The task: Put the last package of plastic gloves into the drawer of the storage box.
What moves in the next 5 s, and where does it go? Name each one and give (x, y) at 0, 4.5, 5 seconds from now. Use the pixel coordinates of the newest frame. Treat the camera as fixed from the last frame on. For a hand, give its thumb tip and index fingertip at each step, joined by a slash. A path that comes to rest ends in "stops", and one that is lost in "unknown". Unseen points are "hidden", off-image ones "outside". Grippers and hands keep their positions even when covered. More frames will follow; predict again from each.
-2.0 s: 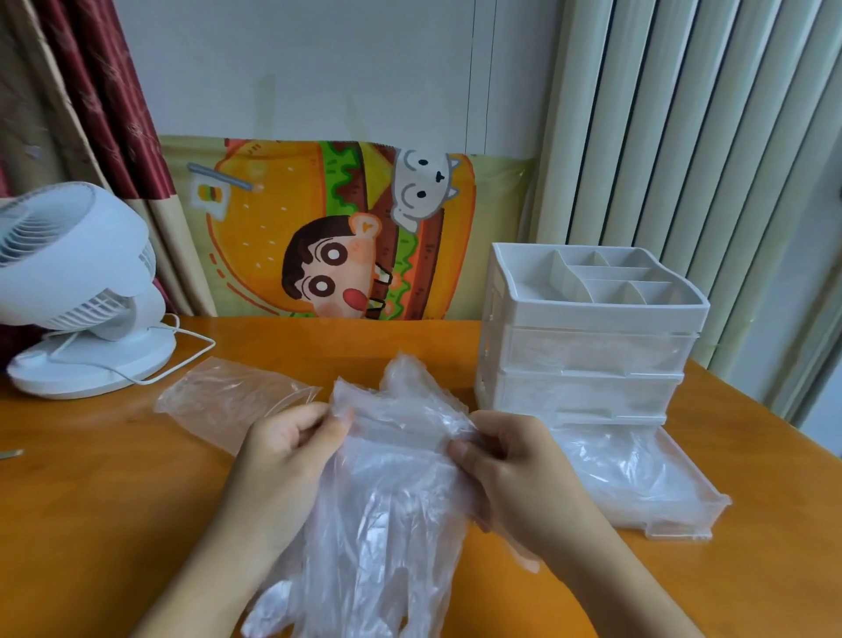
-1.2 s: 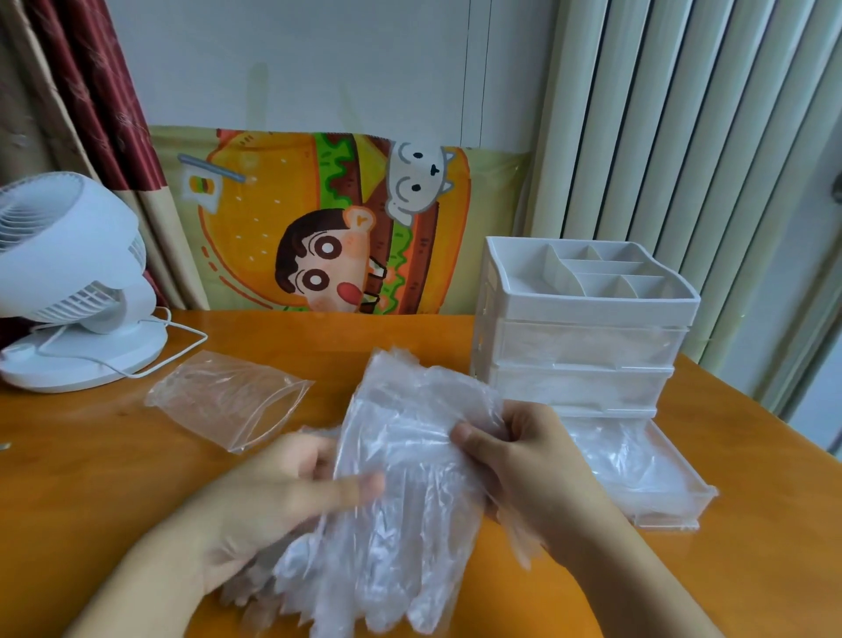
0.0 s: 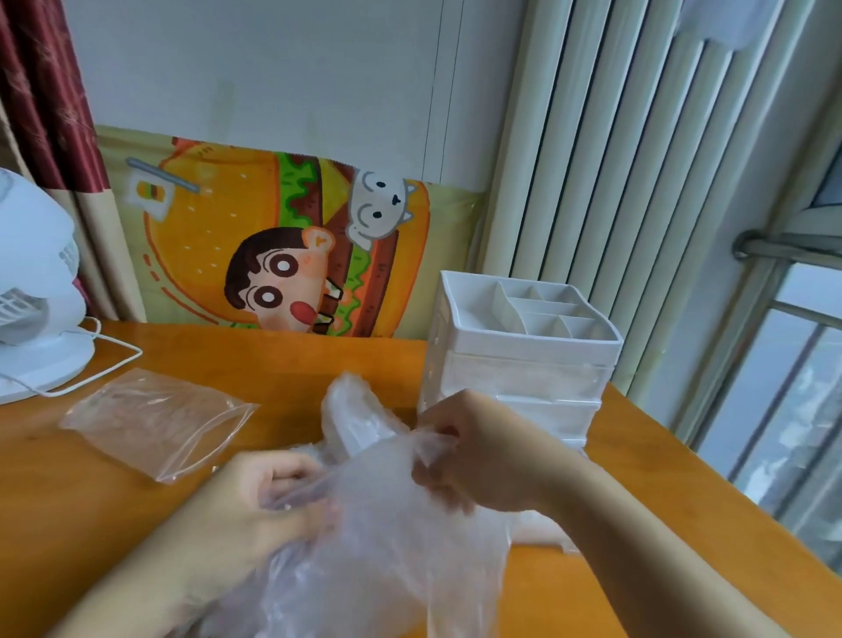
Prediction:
bunch of clear plastic gloves: (395, 539) hidden (506, 493)

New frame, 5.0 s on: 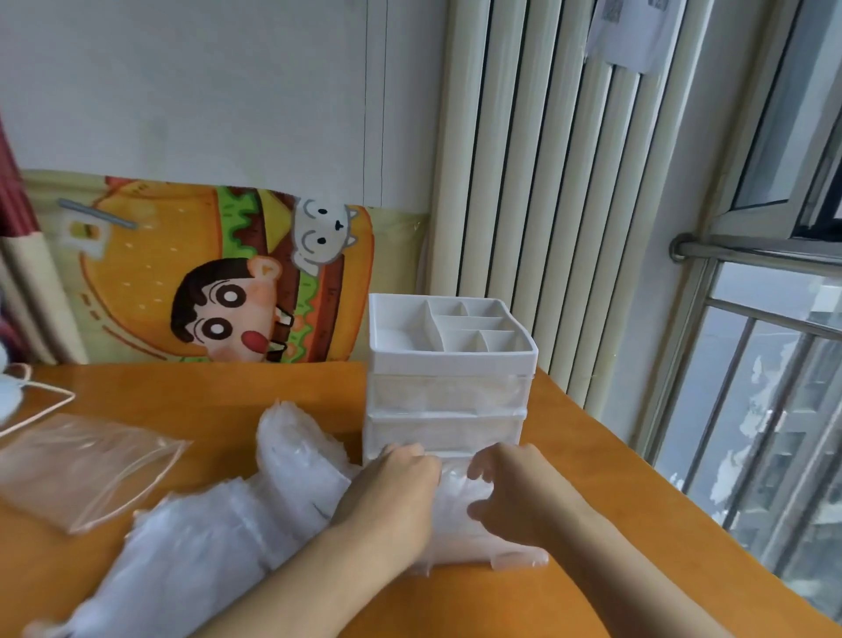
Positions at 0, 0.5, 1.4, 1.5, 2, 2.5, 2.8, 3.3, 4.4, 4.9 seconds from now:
thick bunch of clear plastic gloves: (178, 563) (178, 563) (143, 620) (145, 608) (155, 563) (157, 563) (150, 566) (151, 565) (150, 580) (149, 571)
left hand: (407, 502)/(435, 484) (269, 471)/(291, 463) (173, 530)/(163, 511) (177, 512)/(174, 504) (159, 501)/(127, 527) (165, 483)/(168, 503) (145, 487)/(144, 504) (162, 494)/(166, 477) (163, 498)/(166, 470) (156, 488)/(159, 454)
right hand: (481, 508)/(468, 473) (409, 490)/(379, 496) (210, 541)/(196, 544) (201, 527)/(193, 524) (224, 488)/(240, 491) (234, 476)/(237, 495) (253, 454)/(244, 481) (224, 449)/(239, 465) (254, 468)/(238, 476) (250, 466)/(241, 483)

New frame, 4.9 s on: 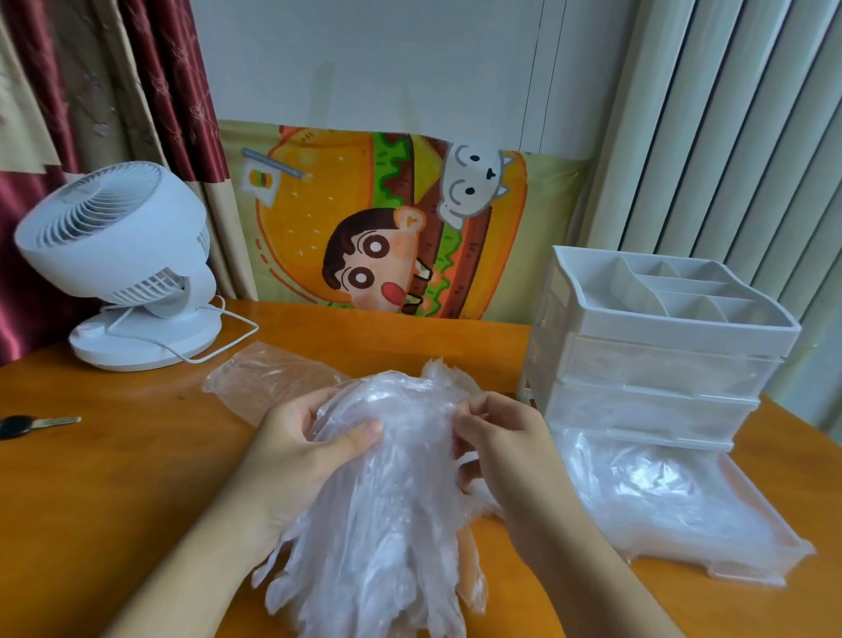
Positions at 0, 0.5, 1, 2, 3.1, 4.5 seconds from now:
thick bunch of clear plastic gloves: (382, 500) (384, 497) (394, 487) (380, 472) (596, 531) (667, 489)
left hand: (381, 422)/(377, 390) (375, 417)/(379, 394) (343, 384)/(347, 408) (369, 403)/(365, 395) (602, 472)/(596, 463) (688, 507)/(629, 462)
right hand: (455, 415)/(448, 431) (432, 419)/(467, 388) (477, 415)/(470, 420) (431, 409)/(420, 407) (632, 441)/(647, 451) (738, 462)/(726, 472)

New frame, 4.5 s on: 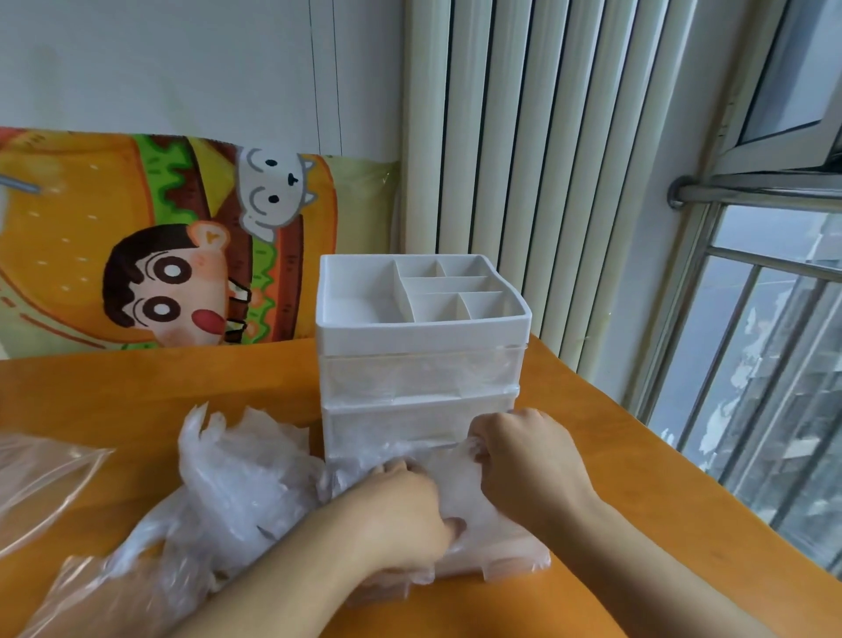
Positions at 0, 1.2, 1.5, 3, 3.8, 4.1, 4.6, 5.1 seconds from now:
thick bunch of clear plastic gloves: (450, 497) (426, 502) (425, 510) (443, 529) (420, 530) (414, 527) (225, 630) (225, 630)
single clear plastic glove: (105, 602) (105, 602) (105, 602) (105, 602) (105, 602) (105, 602) (105, 602) outside
left hand: (464, 513)/(426, 473) (419, 517)/(414, 518) (414, 517)/(408, 512) (445, 510)/(437, 533) (402, 521)/(388, 486) (388, 561)/(364, 471) (262, 518)/(298, 488) (54, 607)/(33, 620)
right hand: (507, 453)/(493, 467) (448, 526)/(411, 444) (449, 520)/(399, 457) (495, 505)/(482, 508) (477, 510)/(473, 516) (461, 495)/(464, 486) (469, 489)/(449, 465) (254, 561)/(206, 563)

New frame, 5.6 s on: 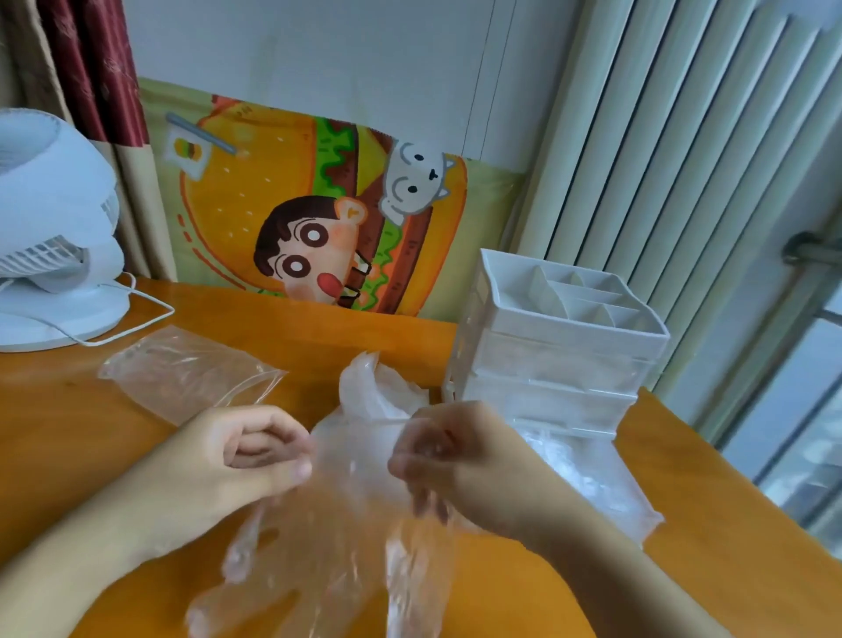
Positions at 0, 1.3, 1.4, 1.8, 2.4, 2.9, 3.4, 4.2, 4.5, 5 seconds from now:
single clear plastic glove: (349, 520) (565, 470) (562, 469) (568, 475) (559, 468) (559, 468) (559, 468) (559, 468) (559, 468) hidden
bunch of clear plastic gloves: (371, 388) (371, 388) (371, 388) (371, 388) (382, 437) (305, 434) (310, 469) (324, 516) (338, 500) (440, 458)
left hand: (313, 471)/(320, 449) (541, 482)/(534, 489) (533, 481)/(527, 480) (522, 483)/(515, 470) (382, 387)/(339, 396) (309, 377)/(309, 359) (284, 398)/(297, 407) (327, 412)/(325, 443) (340, 432)/(336, 435) (359, 405)/(343, 363)
right hand: (399, 461)/(414, 481) (570, 490)/(552, 478) (568, 491)/(549, 453) (545, 513)/(519, 447) (579, 461)/(568, 461) (451, 407)/(446, 401) (350, 404)/(371, 425) (364, 435)/(379, 443) (398, 430)/(420, 446) (490, 405)/(502, 421)

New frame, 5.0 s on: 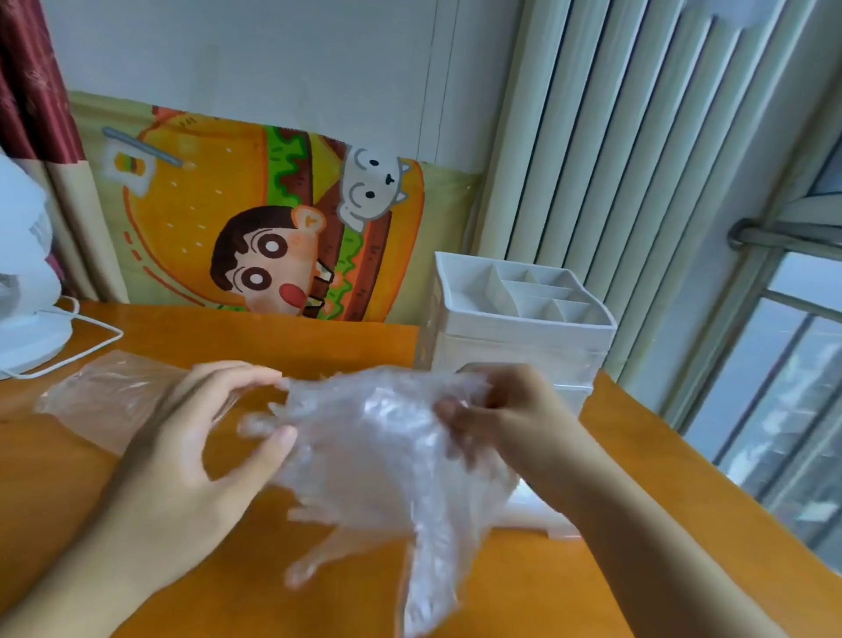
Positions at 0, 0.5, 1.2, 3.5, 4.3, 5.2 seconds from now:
bunch of clear plastic gloves: (395, 467) (554, 448) (561, 472) (562, 460) (524, 454) (524, 454)
small bunch of clear plastic gloves: (368, 416) (368, 416) (368, 416) (368, 416) (364, 437) (347, 479)
left hand: (301, 422)/(285, 379) (535, 450)/(521, 427) (515, 475)/(480, 462) (497, 462)/(492, 478) (344, 429)/(346, 421) (345, 457)/(321, 438)
right hand: (442, 409)/(455, 424) (553, 418)/(553, 434) (578, 447)/(582, 440) (551, 486)/(538, 479) (525, 469)/(520, 468) (382, 440)/(403, 470)

